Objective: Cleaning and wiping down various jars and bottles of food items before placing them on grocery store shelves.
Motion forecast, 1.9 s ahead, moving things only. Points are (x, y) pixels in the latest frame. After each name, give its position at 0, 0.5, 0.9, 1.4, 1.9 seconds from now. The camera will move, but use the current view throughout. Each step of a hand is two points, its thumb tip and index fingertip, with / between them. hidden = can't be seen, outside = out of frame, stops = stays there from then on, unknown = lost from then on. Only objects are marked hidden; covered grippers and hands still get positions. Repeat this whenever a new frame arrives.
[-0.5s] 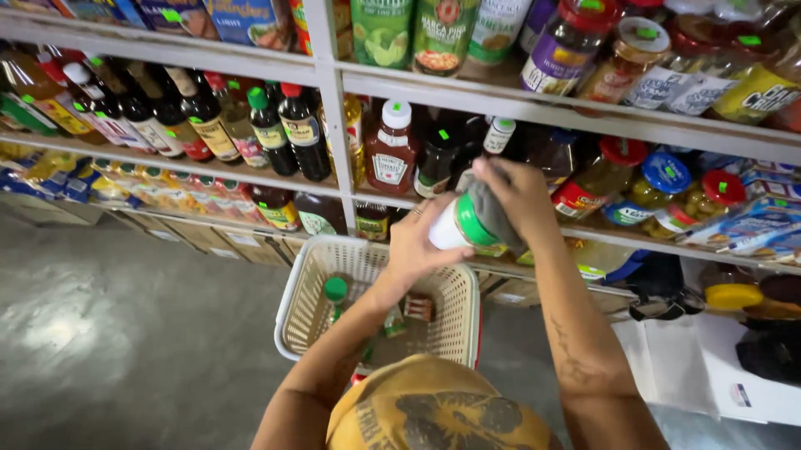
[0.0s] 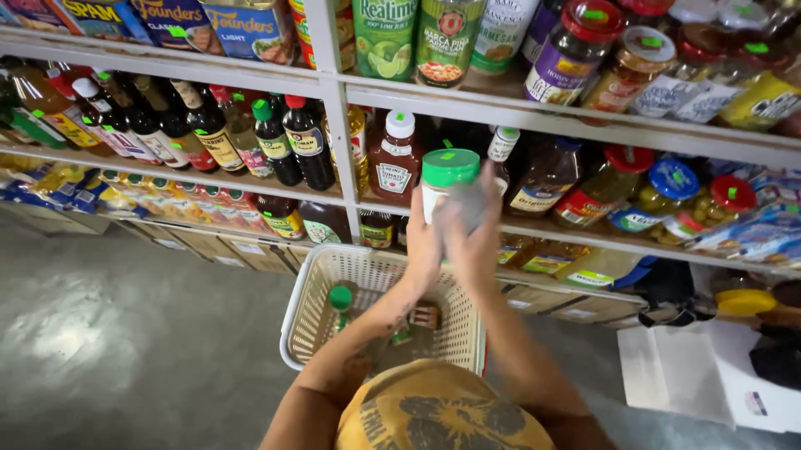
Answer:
gray cleaning cloth: (466, 206) (483, 222) (454, 212) (467, 223) (458, 205)
left hand: (451, 201)/(440, 181) (442, 188)/(439, 165) (440, 191)/(449, 182) (429, 174)/(449, 178) (447, 185)/(438, 169)
right hand: (450, 202)/(466, 169) (495, 179)/(491, 159) (429, 218)/(457, 175) (466, 198)/(478, 173) (436, 213)/(475, 165)

